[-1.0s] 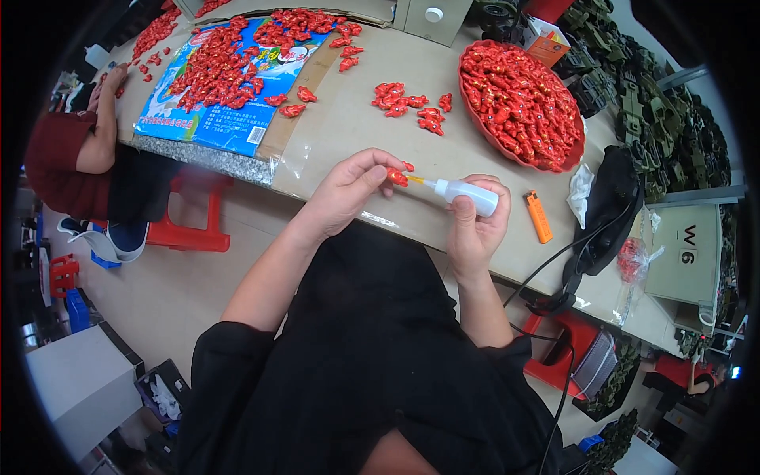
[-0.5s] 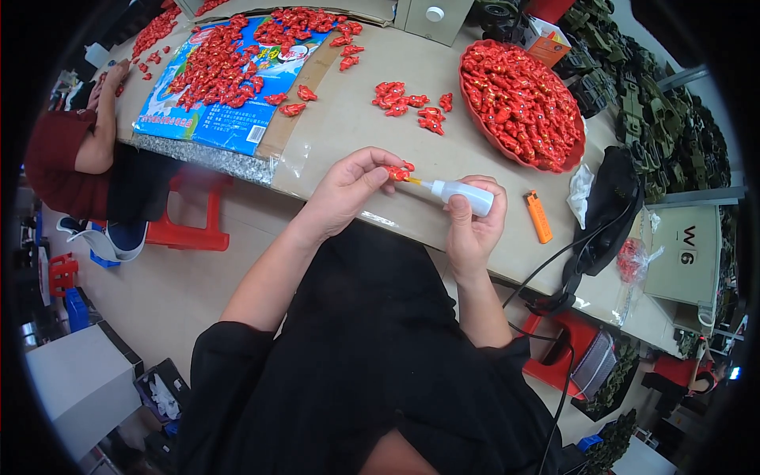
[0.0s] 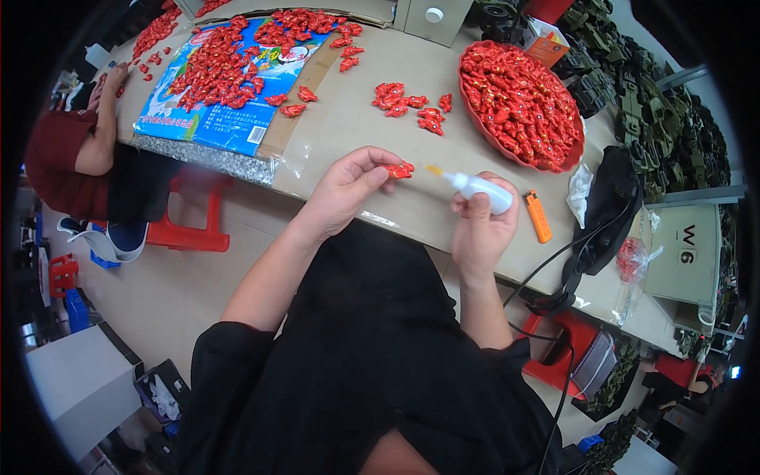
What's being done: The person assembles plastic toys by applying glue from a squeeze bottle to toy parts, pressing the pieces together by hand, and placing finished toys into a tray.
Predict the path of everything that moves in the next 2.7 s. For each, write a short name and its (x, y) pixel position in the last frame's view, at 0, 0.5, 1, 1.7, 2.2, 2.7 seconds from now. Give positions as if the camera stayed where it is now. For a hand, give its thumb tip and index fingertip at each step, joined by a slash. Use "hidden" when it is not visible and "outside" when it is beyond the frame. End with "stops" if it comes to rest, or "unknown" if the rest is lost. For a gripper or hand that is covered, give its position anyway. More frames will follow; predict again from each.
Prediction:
red plastic toy body: (398, 172) (388, 169) (375, 162) (416, 194) (419, 203) hidden
small red plastic toy part: (408, 166) (408, 166) (424, 179) (447, 197) (431, 203) (428, 204)
left hand: (390, 171)/(402, 165) (374, 162)/(387, 160) (358, 153)/(377, 151) (407, 190)/(415, 184) (410, 198)/(415, 193) unknown
right hand: (474, 195)/(488, 185) (484, 195)/(511, 184) (409, 174)/(416, 164) (460, 200)/(452, 199) (442, 209)/(442, 207) (439, 208)/(439, 209)

